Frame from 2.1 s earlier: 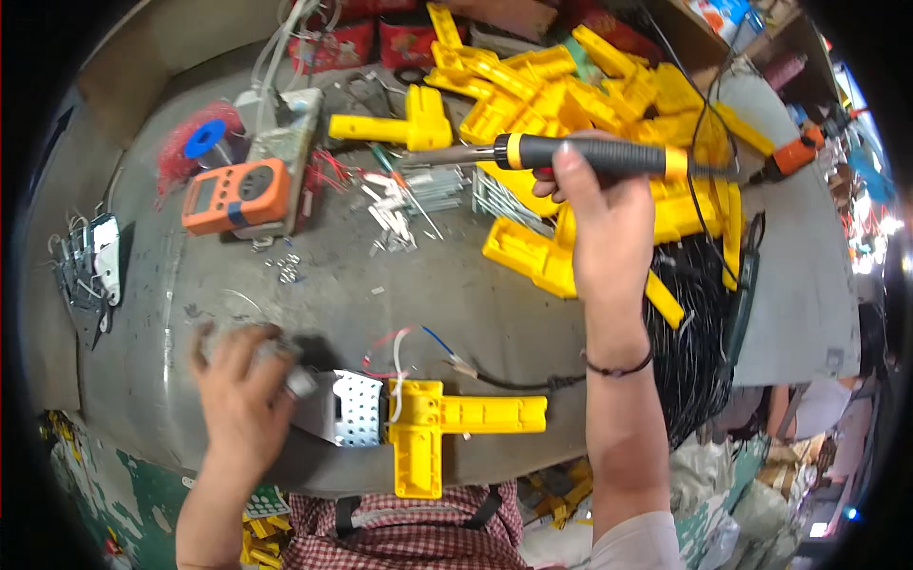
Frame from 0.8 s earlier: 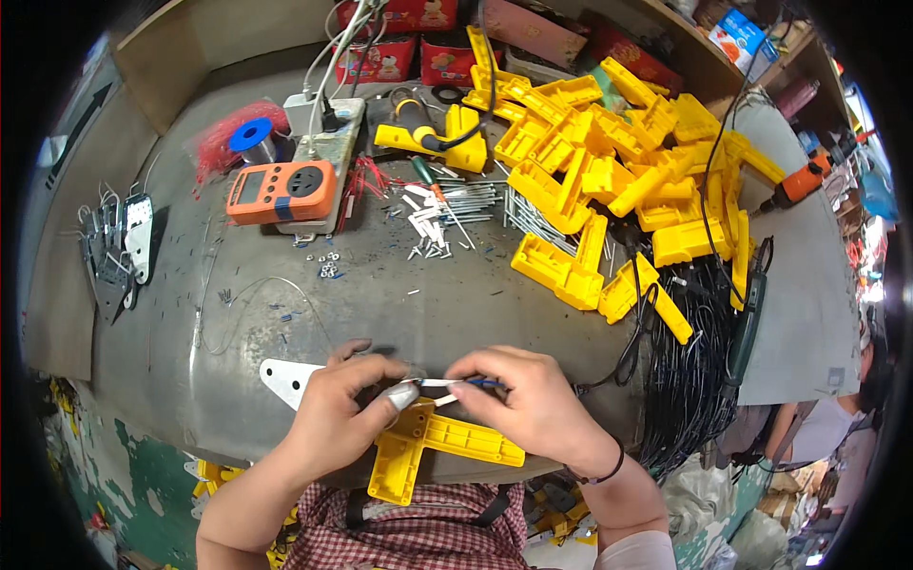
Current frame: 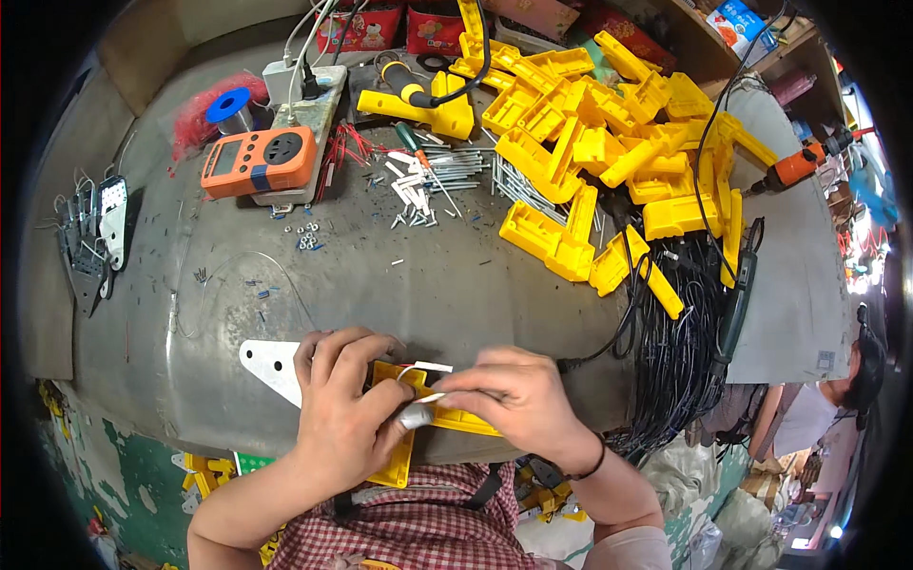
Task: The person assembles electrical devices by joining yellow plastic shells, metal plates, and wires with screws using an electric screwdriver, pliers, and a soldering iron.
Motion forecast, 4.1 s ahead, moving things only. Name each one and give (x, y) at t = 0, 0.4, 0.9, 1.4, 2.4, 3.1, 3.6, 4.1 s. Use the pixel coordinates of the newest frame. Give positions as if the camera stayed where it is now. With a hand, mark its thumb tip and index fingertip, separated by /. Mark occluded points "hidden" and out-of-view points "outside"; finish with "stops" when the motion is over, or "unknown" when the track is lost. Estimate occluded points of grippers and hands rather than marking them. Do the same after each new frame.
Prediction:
green-handled screwdriver: (419, 155) (419, 155) (402, 135) (601, 301) (488, 435) (483, 285) (479, 214) (489, 222)
yellow shell with perforated metal plate: (399, 399) (393, 397) (401, 402) (398, 403) (396, 392) (351, 354) (391, 416) (401, 379)
black power cord: (571, 365) (574, 361) (542, 393) (542, 393) (542, 393) (542, 393) (542, 393) (576, 375)
left hand: (407, 416)/(403, 393) (390, 436)/(394, 420) (392, 427)/(397, 426) (390, 412)/(400, 394) (407, 459)/(408, 441) (537, 453)/(518, 395) (371, 442)/(336, 347) (402, 422)/(389, 352)
right hand: (446, 407)/(449, 390) (432, 369)/(436, 356) (413, 133)/(409, 122) (569, 321)/(560, 280) (464, 439)/(477, 454) (449, 411)/(420, 423) (503, 221)/(476, 167) (505, 428)/(509, 403)

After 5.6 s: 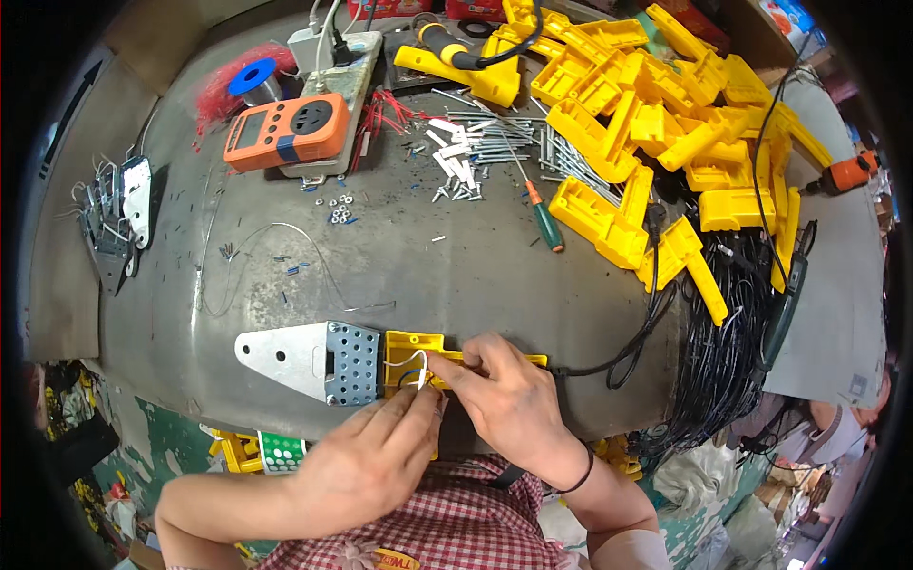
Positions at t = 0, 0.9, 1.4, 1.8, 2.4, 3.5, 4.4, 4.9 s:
yellow shell with perforated metal plate: (405, 366) (406, 354) (414, 362) (405, 361) (407, 359) (389, 373) (385, 367) (382, 363)
yellow T-shaped cover shell: (485, 78) (485, 78) (506, 59) (534, 210) (646, 344) (408, 363) (507, 331) (507, 331)
left hand: (414, 453)/(426, 417) (422, 463)/(424, 414) (403, 454)/(421, 408) (400, 454)/(411, 411) (395, 448)/(406, 398) (374, 404)/(356, 323) (418, 307)/(405, 286) (395, 233)/(411, 217)
right hand: (463, 387)/(441, 361) (444, 382)/(426, 350) (493, 52)/(526, 54) (561, 209)/(522, 171) (580, 376)/(581, 295) (456, 375)/(458, 348) (439, 243)/(440, 233) (465, 237)/(462, 235)

